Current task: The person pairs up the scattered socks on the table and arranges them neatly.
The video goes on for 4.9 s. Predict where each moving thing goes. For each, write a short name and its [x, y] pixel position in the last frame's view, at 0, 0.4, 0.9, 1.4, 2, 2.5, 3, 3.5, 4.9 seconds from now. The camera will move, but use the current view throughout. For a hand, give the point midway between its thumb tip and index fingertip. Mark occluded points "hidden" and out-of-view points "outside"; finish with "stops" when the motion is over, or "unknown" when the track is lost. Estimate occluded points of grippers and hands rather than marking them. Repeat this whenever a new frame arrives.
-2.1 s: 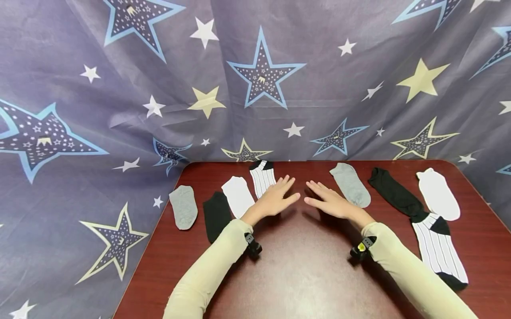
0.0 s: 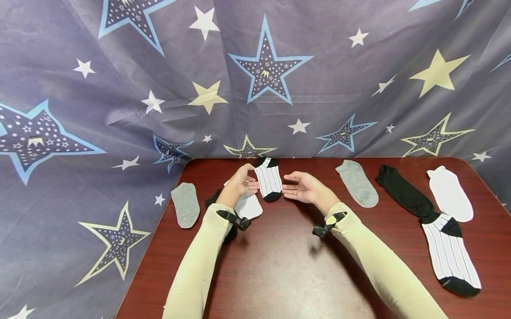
white striped sock with black toe and heel: [268, 179] [269, 179] [274, 179] [278, 173] [286, 172] [292, 169] [294, 167] [299, 167] [304, 175]
left hand: [247, 175] [250, 178] [260, 180] [272, 179] [272, 163] [268, 162] [267, 160] [269, 163] [270, 169]
right hand: [278, 177] [277, 179] [277, 179] [280, 174] [289, 170] [305, 167] [310, 165] [314, 164] [319, 170]

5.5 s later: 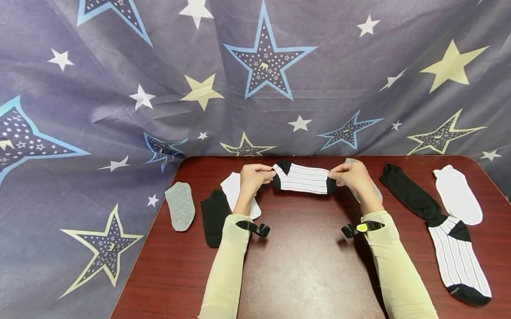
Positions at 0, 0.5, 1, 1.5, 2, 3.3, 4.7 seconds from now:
left hand: [268, 170] [268, 172] [271, 173] [270, 174] [270, 176] [267, 179] [281, 158]
right hand: [321, 174] [321, 175] [320, 176] [320, 177] [320, 178] [321, 180] [345, 152]

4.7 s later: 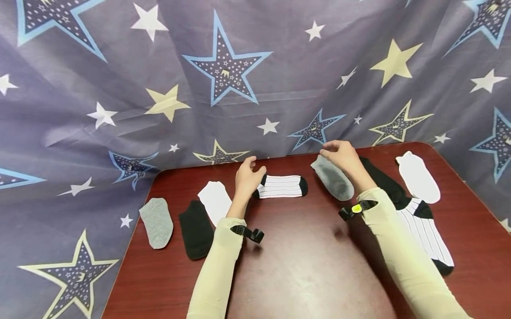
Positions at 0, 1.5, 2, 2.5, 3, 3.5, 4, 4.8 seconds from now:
white striped sock with black toe and heel: [427, 235] [427, 235] [427, 235] [424, 235] [422, 230] [403, 220] [382, 209] [354, 202]
left hand: [254, 162] [371, 197] [386, 208] [384, 207] [382, 205] [375, 194] [357, 183] [333, 171]
right hand: [314, 149] [401, 178] [413, 201] [405, 200] [394, 196] [375, 186] [356, 177] [337, 183]

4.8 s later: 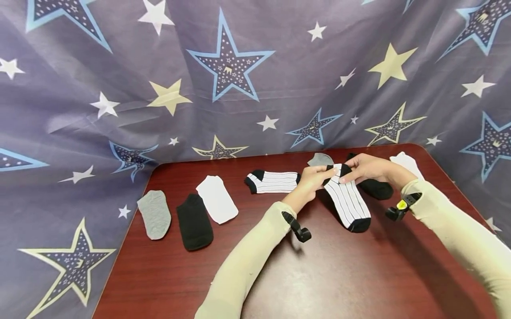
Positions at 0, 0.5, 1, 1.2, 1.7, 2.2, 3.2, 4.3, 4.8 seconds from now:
white striped sock with black toe and heel: [348, 198] [333, 186] [315, 175] [307, 171] [295, 167] [288, 164] [284, 157] [277, 154] [274, 154]
left hand: [329, 169] [316, 167] [300, 163] [290, 159] [283, 160] [266, 155] [254, 151] [246, 150] [244, 150]
right hand: [332, 180] [322, 177] [307, 170] [302, 172] [291, 167] [291, 168] [294, 158] [290, 151] [289, 152]

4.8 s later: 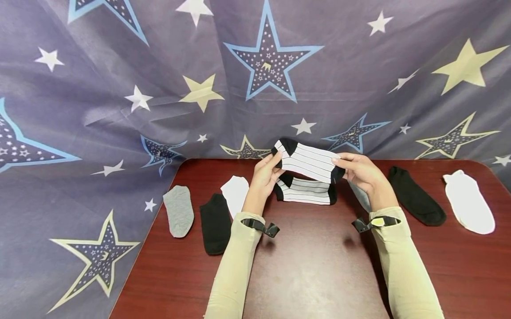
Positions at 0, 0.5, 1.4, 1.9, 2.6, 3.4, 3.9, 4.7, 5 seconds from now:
white striped sock with black toe and heel: [309, 161] [310, 160] [309, 159] [309, 158] [309, 164] [308, 172] [307, 176] [307, 184] [306, 185]
left hand: [275, 153] [274, 153] [270, 153] [270, 155] [271, 158] [272, 165] [271, 169] [272, 175] [272, 176]

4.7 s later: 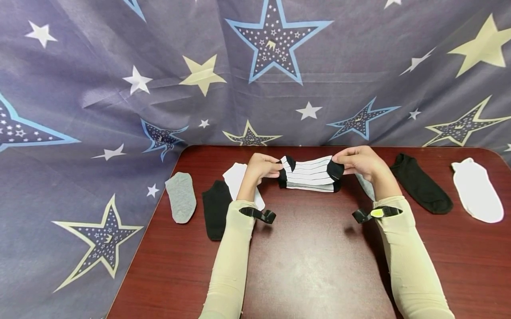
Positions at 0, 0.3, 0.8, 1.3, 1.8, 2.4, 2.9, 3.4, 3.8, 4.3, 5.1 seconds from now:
right hand: [324, 159] [323, 162] [322, 164] [320, 166] [321, 168] [323, 173] [326, 176] [327, 174] [328, 170] [327, 166] [326, 166]

